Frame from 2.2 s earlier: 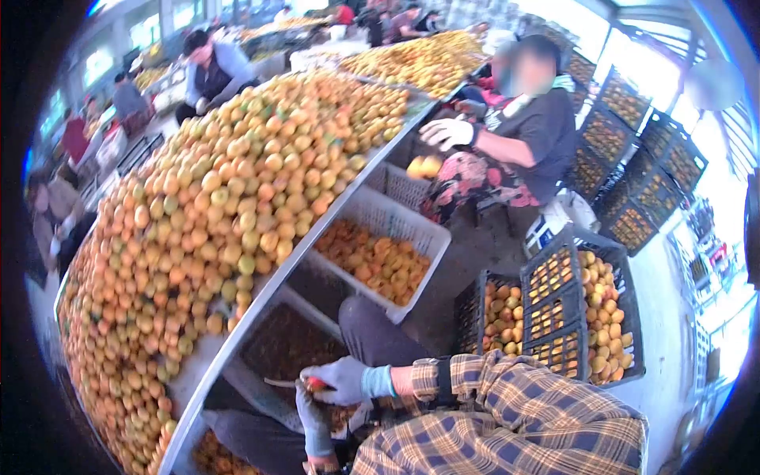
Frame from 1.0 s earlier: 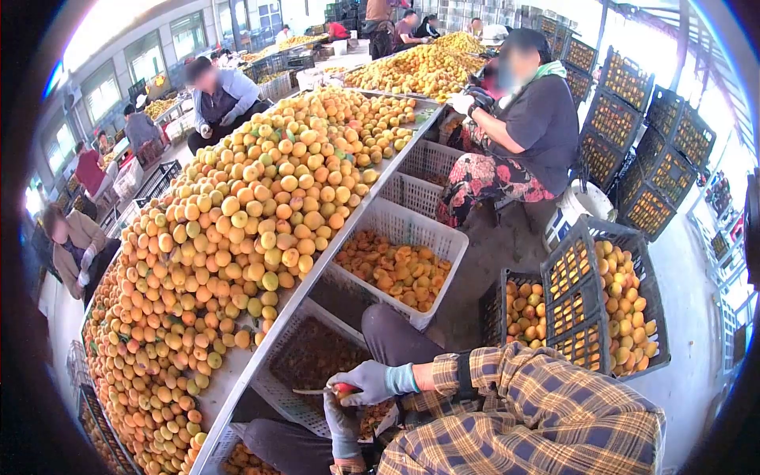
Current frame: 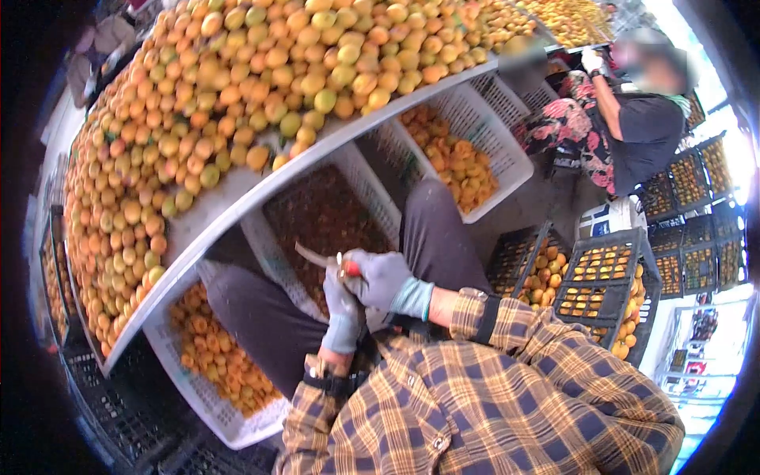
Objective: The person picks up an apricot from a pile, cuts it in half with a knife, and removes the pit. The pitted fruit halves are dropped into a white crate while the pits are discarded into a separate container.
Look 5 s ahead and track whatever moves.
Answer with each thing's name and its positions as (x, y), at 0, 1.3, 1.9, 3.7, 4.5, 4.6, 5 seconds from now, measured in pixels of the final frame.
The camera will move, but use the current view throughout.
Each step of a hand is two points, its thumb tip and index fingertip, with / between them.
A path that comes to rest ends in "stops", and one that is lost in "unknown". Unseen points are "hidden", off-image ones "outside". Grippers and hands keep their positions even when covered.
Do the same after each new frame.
red-handled curved knife: (332, 262) (370, 195) (392, 225) (372, 211) (411, 231) (407, 231) (382, 241)
left hand: (331, 265)/(348, 263) (336, 257)/(365, 261) (339, 259)/(365, 258) (348, 266)/(364, 257) (343, 259)/(363, 249) (343, 258)/(364, 250) (332, 260)/(354, 248)
right hand: (341, 276)/(352, 264) (348, 223)/(339, 226) (352, 238)/(352, 251) (353, 234)/(351, 255) (370, 234)/(365, 241) (371, 231)/(364, 240) (340, 243)/(339, 246)

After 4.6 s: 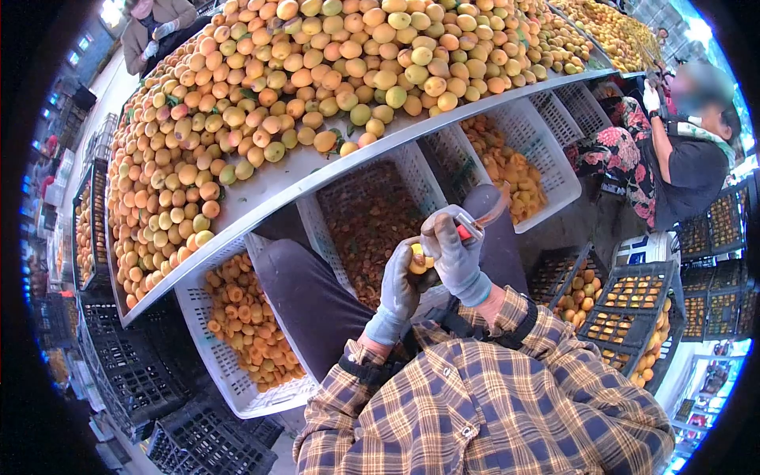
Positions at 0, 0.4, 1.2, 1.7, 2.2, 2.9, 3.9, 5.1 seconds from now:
red-handled curved knife: (473, 226) (448, 232) (459, 188) (453, 192) (435, 199) (447, 201) (414, 234) (444, 215)
yellow-orange apricot: (419, 258) (409, 255) (412, 263) (411, 264) (412, 267) (414, 271) (408, 255) (400, 253)
left hand: (403, 245)/(424, 241) (392, 246)/(414, 239) (396, 246)/(413, 245) (394, 247)/(409, 249) (416, 254)/(417, 252) (406, 252)/(419, 258) (384, 238)/(409, 233) (382, 239)/(400, 231)
right hand: (441, 220)/(431, 228) (411, 227)/(407, 231) (431, 195)/(425, 210) (425, 199)/(420, 219) (410, 208)/(403, 214) (421, 208)/(421, 230) (409, 259)/(408, 240) (428, 239)/(428, 226)

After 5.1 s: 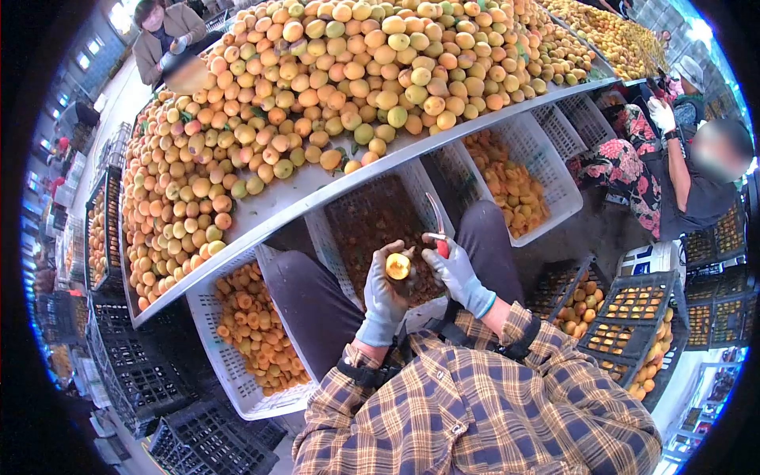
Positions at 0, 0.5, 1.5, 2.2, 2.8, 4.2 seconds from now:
red-handled curved knife: (441, 230) (428, 239) (429, 234) (411, 249) (408, 253) (432, 230)
yellow-orange apricot: (398, 266) (409, 254) hidden hidden hidden hidden
blemished orange apricot: (331, 158) (331, 158) (331, 158) (331, 158) hidden (375, 212)
left hand: (381, 252)/(398, 246) (409, 261)/(406, 242) (424, 249)/(430, 230) (316, 184)/(313, 173) (385, 147)/(370, 132) (356, 210)/(379, 197)
right hand: (425, 253)/(426, 241) (416, 259)/(415, 255) (422, 249)/(425, 249) (406, 268)/(412, 256) (406, 264)/(410, 269) (443, 244)/(430, 260)

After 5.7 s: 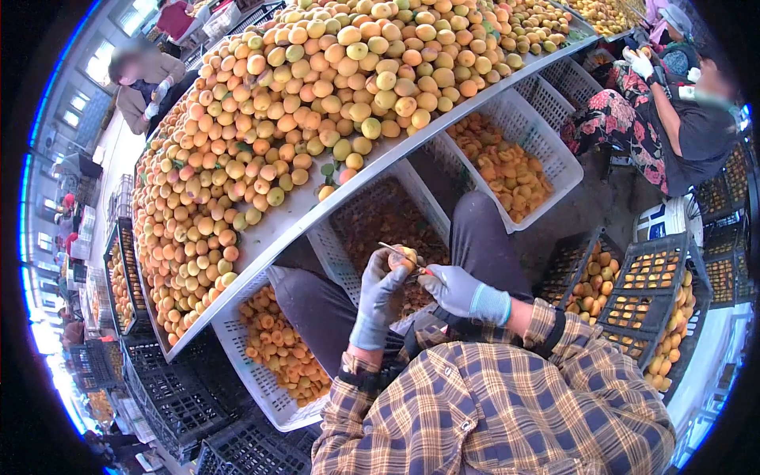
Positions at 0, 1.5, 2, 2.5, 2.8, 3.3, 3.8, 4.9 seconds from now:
red-handled curved knife: (411, 261) (408, 262) (403, 265) (434, 235) (427, 243) (416, 255) (410, 266) (416, 210)
blemished orange apricot: (403, 259) (401, 259) (398, 261) (412, 262) (424, 268) (422, 271) (415, 270) (397, 271)
left hand: (402, 267)/(400, 248) (381, 254)/(405, 251) (377, 261)/(411, 255) (402, 262)/(411, 248) (433, 279)/(408, 243) (414, 275)/(422, 260) (411, 273)/(422, 263) (379, 268)/(400, 254)
right hand: (422, 276)/(428, 278) (413, 275)/(419, 279) (410, 278)/(417, 277) (429, 253)/(430, 257) (423, 263)/(420, 261) (423, 281)/(416, 248) (414, 290)/(413, 257) (392, 227)/(376, 223)

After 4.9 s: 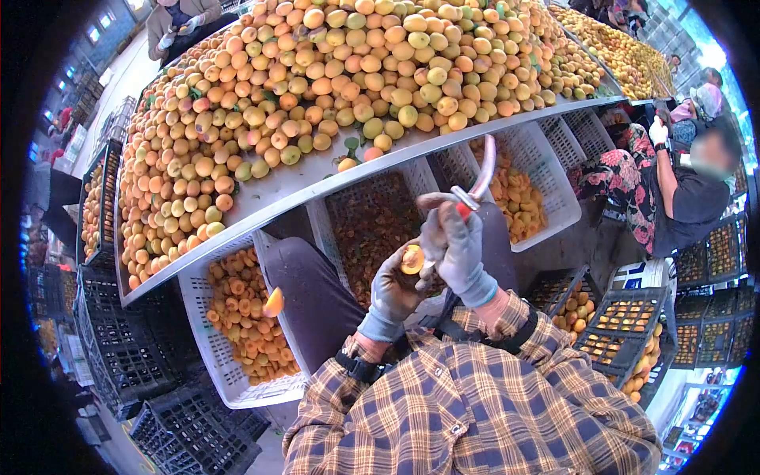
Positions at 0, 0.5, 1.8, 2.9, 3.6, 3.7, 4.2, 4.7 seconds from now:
red-handled curved knife: (471, 196) (488, 214) (415, 242) (408, 240) (398, 258) stops
left hand: (397, 250)/(421, 241) (403, 250)/(437, 252) (403, 253)/(414, 249) (400, 274)/(378, 243) (253, 153)/(245, 135) (270, 119)/(259, 100) (294, 121)/(282, 113) (304, 109)/(300, 106)
right hand: (448, 205)/(423, 200) (458, 218)/(443, 224) (410, 258)/(416, 252) (395, 263)/(392, 266) (405, 275)/(409, 270) (405, 273)/(411, 269) (401, 272)/(411, 269) (400, 267)/(410, 266)

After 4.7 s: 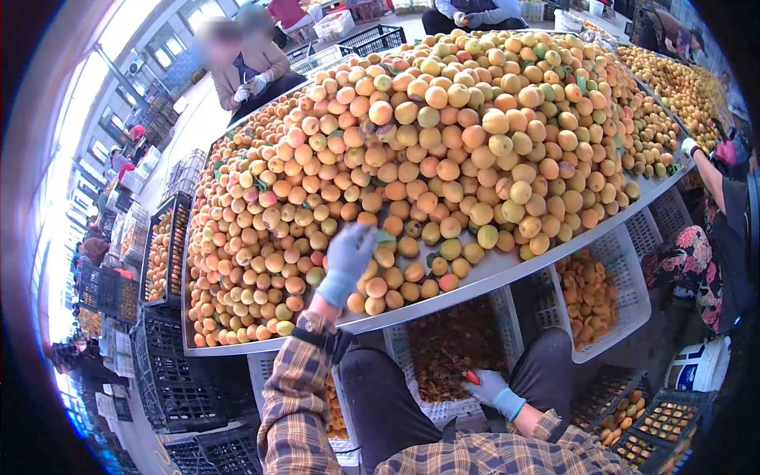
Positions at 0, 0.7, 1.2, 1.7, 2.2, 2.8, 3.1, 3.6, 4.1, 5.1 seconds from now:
red-handled curved knife: (463, 370) (464, 370) (467, 370) (465, 370) (470, 366) (475, 363) (483, 370) (493, 413) (498, 410) (485, 385)
pale orange apricot: hidden hidden hidden hidden (407, 231) (384, 203) (422, 335) (474, 404) (477, 417) (459, 397)
left hand: (375, 234)/(372, 225) (398, 253)/(389, 240) (436, 202)/(424, 185) (434, 234)/(420, 210) (413, 278)/(409, 244) (391, 204)/(378, 195) (422, 343)/(422, 306) (468, 408)/(481, 378) (478, 427)/(488, 391) (457, 399)/(461, 376)
right hand: (461, 386)/(472, 382) (462, 386)/(474, 383) (461, 385)/(474, 384) (463, 387)/(471, 381) (468, 383)/(474, 370) (469, 374)/(480, 370) (482, 387)/(474, 378) (495, 427)/(495, 426) (503, 429)/(495, 426) (485, 403)/(492, 398)

